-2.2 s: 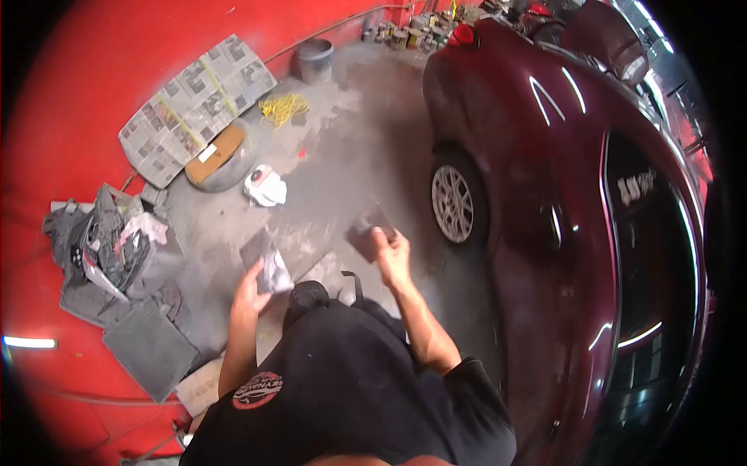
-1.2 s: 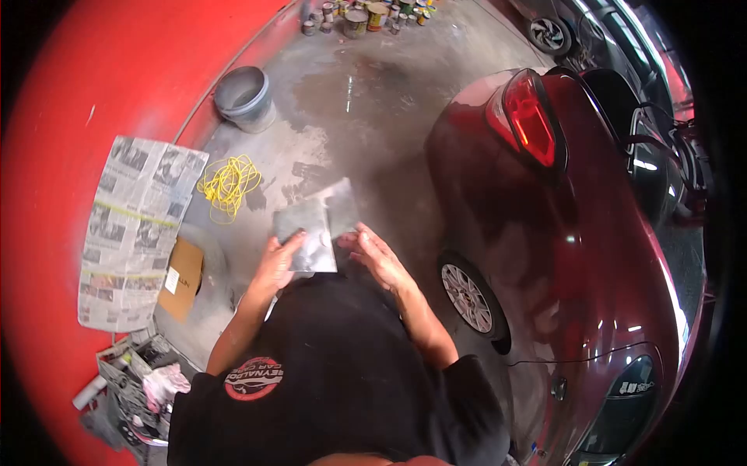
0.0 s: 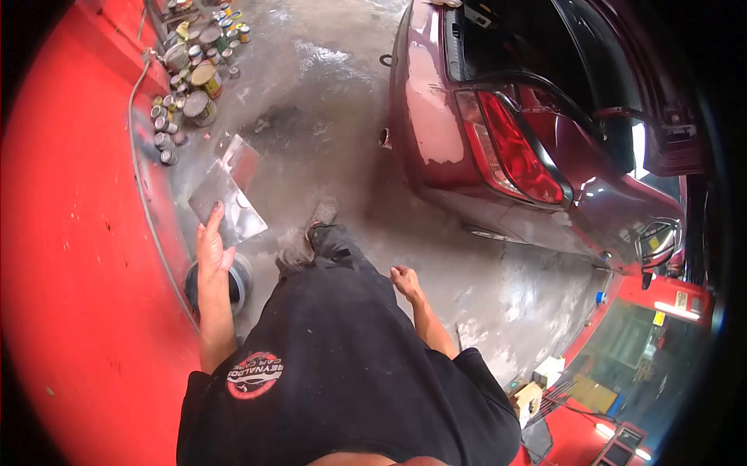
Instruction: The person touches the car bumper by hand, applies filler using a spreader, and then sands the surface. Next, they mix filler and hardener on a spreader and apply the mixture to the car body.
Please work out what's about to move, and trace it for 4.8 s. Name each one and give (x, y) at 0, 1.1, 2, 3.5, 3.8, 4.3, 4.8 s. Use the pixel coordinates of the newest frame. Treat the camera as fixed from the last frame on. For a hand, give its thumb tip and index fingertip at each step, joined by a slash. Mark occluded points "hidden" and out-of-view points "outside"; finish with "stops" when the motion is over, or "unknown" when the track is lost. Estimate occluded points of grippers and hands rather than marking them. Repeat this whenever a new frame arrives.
metal filler spreader plate: (228, 205) (260, 33) outside outside (410, 6) (403, 9) (411, 14)
metal filler spreader plate: (239, 163) (283, 23) outside (418, 15) (414, 25) (405, 29) (411, 33)
left hand: (218, 205)/(221, 196) (259, 27)/(262, 30) outside outside/(414, 1) (413, 3)/(413, 7) (405, 7)/(405, 12) (413, 11)/(414, 17)
right hand: (392, 269)/(393, 270) (377, 200)/(373, 206) (300, 60)/(302, 67) (418, 16)/(415, 30) (431, 61)/(440, 76) stops

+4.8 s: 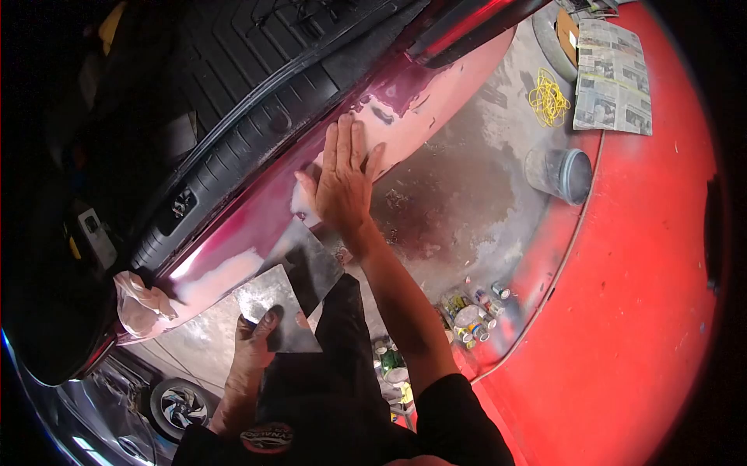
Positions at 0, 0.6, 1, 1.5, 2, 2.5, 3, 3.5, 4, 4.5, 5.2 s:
metal filler spreader plate: (278, 311) (245, 308) (238, 306) (238, 305) (231, 306) (232, 308) (238, 314) (242, 315) (267, 289) (247, 236) (238, 214)
metal filler spreader plate: (305, 263) (273, 259) (267, 258) (266, 255) (259, 257) (260, 258) (267, 264) (271, 268) (309, 242) (397, 243) (315, 275)
left hand: (271, 316)/(269, 300) (238, 312)/(236, 294) (233, 312)/(230, 294) (232, 310)/(229, 291) (225, 312)/(222, 292) (225, 314)/(220, 290) (230, 319)/(226, 295) (236, 319)/(234, 302) (263, 298)/(264, 281) (240, 238)/(252, 229) (233, 217)/(242, 210)
right hand: (300, 174)/(336, 127) (325, 133)/(362, 94) (322, 139)/(361, 103) (313, 140)/(350, 106) (331, 127)/(375, 93) (298, 155)/(348, 116) (306, 177)/(348, 136) (314, 148)/(360, 113) (333, 257)/(321, 227) (397, 258)/(400, 235) (316, 296)/(289, 271)

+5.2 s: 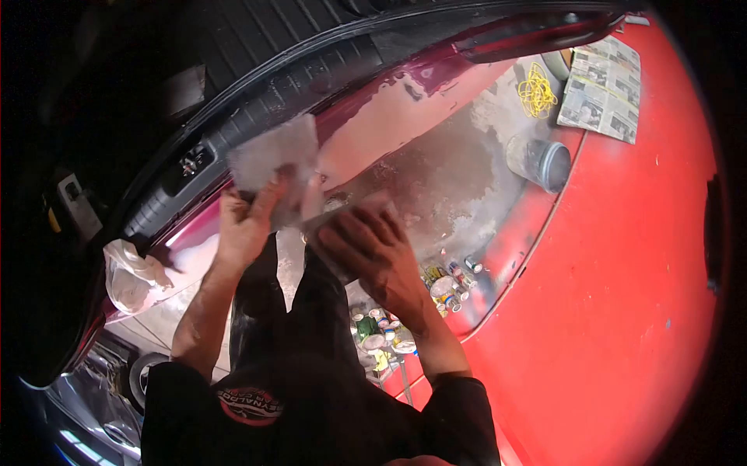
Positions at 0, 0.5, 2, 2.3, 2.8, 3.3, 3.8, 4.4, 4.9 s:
metal filler spreader plate: (278, 171) (208, 162) (290, 114) (310, 122) (252, 115) (256, 114) stops
metal filler spreader plate: (354, 235) (413, 110) (378, 178) (375, 169) (408, 105) (411, 108) (411, 107) (415, 107) (390, 123)
left hand: (274, 174)/(280, 167) (190, 157)/(214, 153) (290, 126)/(299, 124) (314, 129)/(320, 136) (227, 112)/(257, 108) (235, 112)/(263, 110) stops
right hand: (352, 256)/(330, 231) (410, 138)/(418, 96) (377, 202)/(360, 160) (374, 195)/(354, 154) (406, 134)/(408, 90) (396, 123)/(398, 85) (396, 129)/(403, 89) (401, 119)/(403, 83) (377, 134)/(382, 99)

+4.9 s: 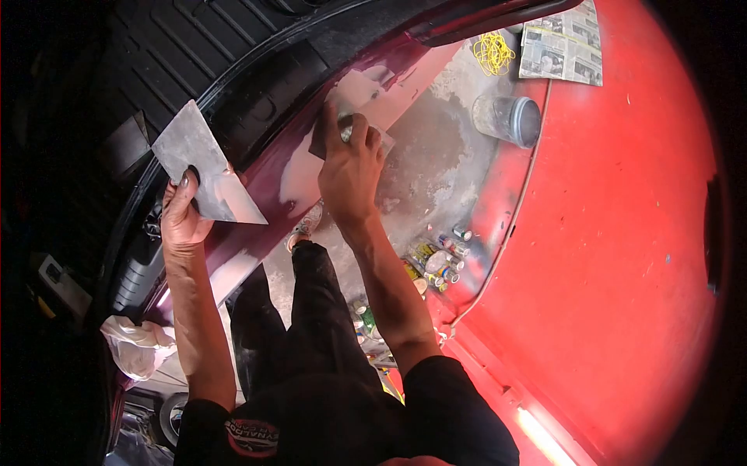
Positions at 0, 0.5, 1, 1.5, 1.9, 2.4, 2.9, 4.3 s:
metal filler spreader plate: (207, 167) (262, 162) (303, 174) (264, 163) (269, 173) (210, 166) (202, 187) (203, 190)
metal filler spreader plate: (349, 133) (366, 173) (375, 197) (401, 220) (375, 201) (365, 167) (380, 109) (367, 114)
left hand: (181, 174)/(208, 159) (267, 176)/(268, 159) (309, 179)/(313, 182) (257, 168)/(269, 154) (278, 180)/(284, 171) (197, 175)/(200, 154) (186, 195)/(203, 176) (190, 198)/(207, 178)
right hand: (338, 147)/(334, 107) (374, 207)/(358, 155) (373, 222)/(361, 191) (403, 234)/(395, 203) (379, 224)/(355, 193) (363, 189)/(352, 152) (359, 126)/(354, 83) (353, 129)/(346, 90)

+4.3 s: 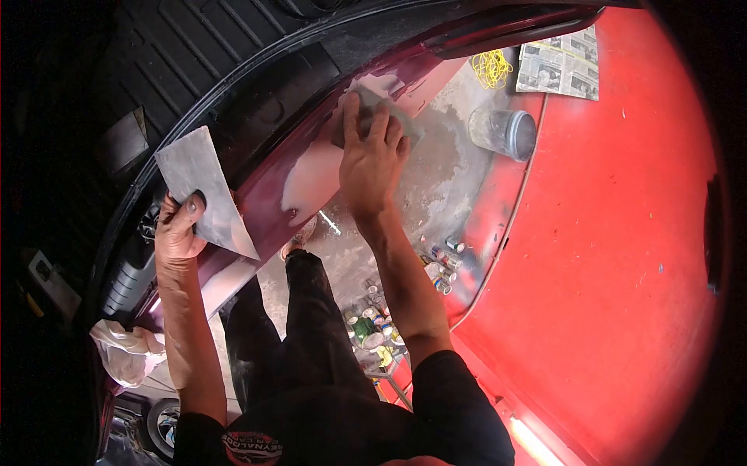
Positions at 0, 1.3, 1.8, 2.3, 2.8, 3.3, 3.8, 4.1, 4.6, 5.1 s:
metal filler spreader plate: (205, 192) (287, 153) (199, 171) (206, 169) (210, 168) (212, 170) (215, 167) (255, 164) (281, 154) (205, 139)
metal filler spreader plate: (376, 122) (376, 191) (374, 127) (365, 140) (398, 122) (379, 120) (359, 142) (374, 161) (388, 180) (376, 173)
left hand: (191, 200)/(210, 180) (303, 162)/(305, 166) (182, 178)/(200, 155) (191, 178)/(208, 154) (195, 176)/(210, 155) (195, 179)/(210, 159) (203, 178)/(209, 154) (256, 171)/(261, 154) (294, 166)/(297, 158) (193, 150)/(194, 132)
right hand: (361, 138)/(356, 97) (370, 220)/(350, 191) (371, 151)/(367, 107) (347, 151)/(345, 113) (373, 133)/(374, 88) (358, 129)/(359, 93) (342, 154)/(342, 116) (381, 182)/(362, 136) (384, 205)/(374, 167) (368, 195)/(352, 153)

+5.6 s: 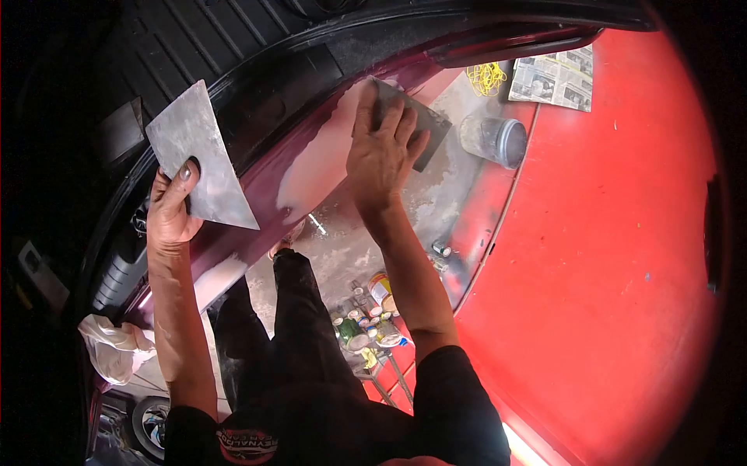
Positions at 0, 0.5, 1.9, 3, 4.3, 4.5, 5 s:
metal filler spreader plate: (200, 158) (203, 158) (274, 193) (200, 156) (224, 149) (274, 156) (279, 149)
metal filler spreader plate: (403, 125) (372, 125) (355, 232) (402, 123) (361, 154) (352, 182) (365, 195)
left hand: (181, 167)/(195, 144) (184, 165)/(198, 147) (274, 198)/(273, 183) (183, 167)/(199, 143) (215, 165)/(219, 144) (278, 169)/(280, 153) (293, 166)/(292, 163)
right hand: (368, 126)/(373, 88) (350, 136)/(352, 99) (362, 250)/(344, 206) (377, 144)/(382, 101) (367, 174)/(354, 133) (378, 207)/(359, 163) (363, 225)/(333, 195)

